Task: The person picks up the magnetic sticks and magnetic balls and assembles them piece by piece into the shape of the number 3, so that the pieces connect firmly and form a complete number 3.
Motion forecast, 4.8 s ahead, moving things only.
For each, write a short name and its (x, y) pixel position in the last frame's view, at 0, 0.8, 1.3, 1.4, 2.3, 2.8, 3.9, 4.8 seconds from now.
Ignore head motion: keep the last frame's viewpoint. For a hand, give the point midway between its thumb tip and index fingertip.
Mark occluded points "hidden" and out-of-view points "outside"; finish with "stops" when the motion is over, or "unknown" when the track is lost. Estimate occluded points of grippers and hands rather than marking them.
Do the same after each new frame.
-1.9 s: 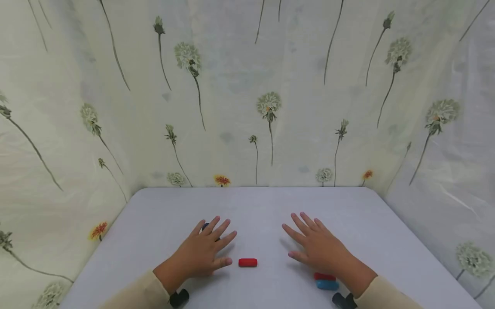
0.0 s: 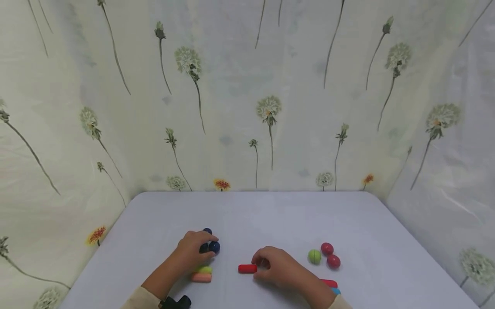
red magnetic stick: (247, 269) (251, 267) (254, 264) stops
dark blue magnetic ball: (214, 247) (215, 250) (218, 252) (218, 252) (235, 256) (238, 258) stops
left hand: (228, 245) (228, 247) (231, 249) (231, 250) (247, 254) (250, 256) (250, 260) (250, 261)
right hand: (262, 267) (267, 263) (268, 261) (268, 261) (269, 260) (270, 259) (269, 259) (287, 247)

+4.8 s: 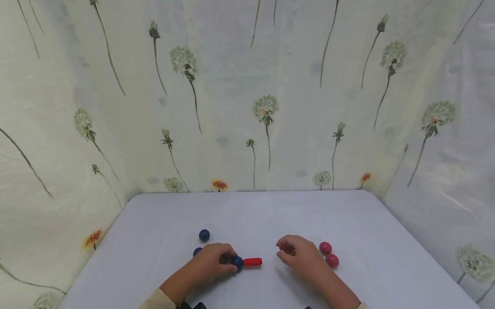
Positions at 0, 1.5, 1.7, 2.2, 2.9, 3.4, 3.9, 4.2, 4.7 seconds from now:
green magnetic ball: (313, 256) (313, 256) (312, 255) (311, 256) (299, 250) (282, 261) (275, 264) (272, 258) (265, 257)
right hand: (285, 247) (319, 249) (318, 251) (315, 252) (305, 246) (289, 256) (282, 258) (279, 254) (273, 253)

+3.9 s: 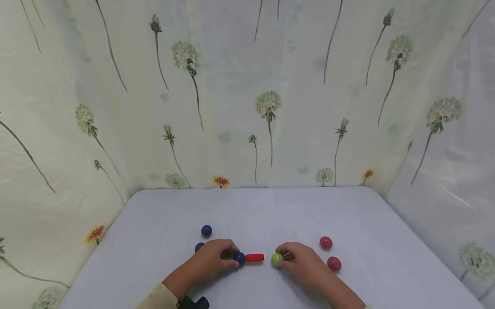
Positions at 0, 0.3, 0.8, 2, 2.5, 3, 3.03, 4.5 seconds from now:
green magnetic ball: (277, 260) (274, 255) (267, 253) (270, 257) stops
right hand: (284, 255) (281, 250) (275, 249) (285, 249) (298, 249) (312, 253) (313, 253) (332, 279)

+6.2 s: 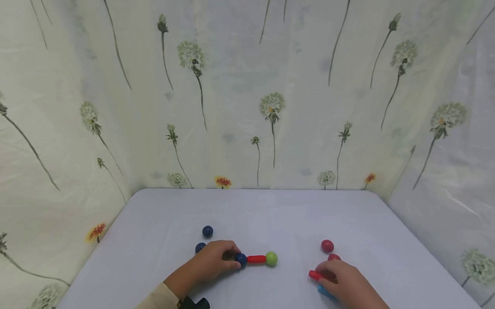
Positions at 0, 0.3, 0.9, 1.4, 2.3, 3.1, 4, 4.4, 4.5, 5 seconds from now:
red magnetic stick: (317, 276) (315, 272) (299, 263) (287, 251) (269, 238) (267, 240) (269, 241) stops
right hand: (322, 275) (319, 271) (306, 262) (296, 250) (279, 236) (277, 237) (279, 237) (283, 237) (285, 236) (305, 227)

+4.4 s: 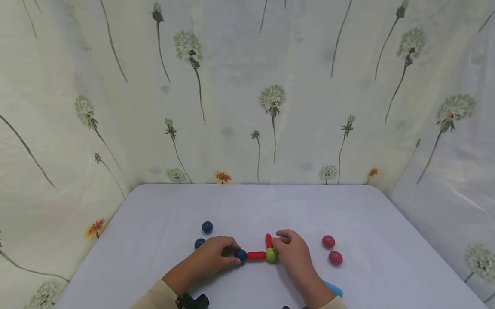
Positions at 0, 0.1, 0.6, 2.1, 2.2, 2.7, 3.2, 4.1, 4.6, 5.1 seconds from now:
red magnetic ball: (328, 242) (328, 242) (328, 242) (327, 241) (327, 241) (326, 238) (326, 237) (307, 230) (281, 232) (274, 229)
left hand: (251, 254) (251, 254) (251, 255) (252, 254) (252, 254) (252, 251) (271, 252) (277, 253) stops
right hand: (284, 233) (285, 232) (306, 223) (335, 236) (335, 236) (334, 232) (333, 231) (315, 226) (290, 228) (284, 225)

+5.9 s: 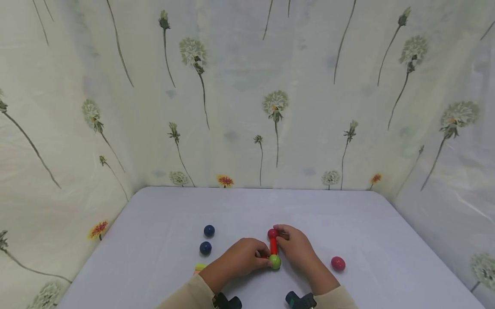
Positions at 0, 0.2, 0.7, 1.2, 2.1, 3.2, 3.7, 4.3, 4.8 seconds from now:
light blue magnetic stick: (332, 295) (332, 295) (332, 295) (332, 295) (332, 295) (329, 290) (315, 278) (298, 252) (286, 231)
left hand: (280, 259) (281, 260) (274, 260) (266, 260) stops
right hand: (284, 230) (287, 228) (297, 231) (314, 243) (338, 266) (332, 287) (319, 274) (307, 252) (296, 233)

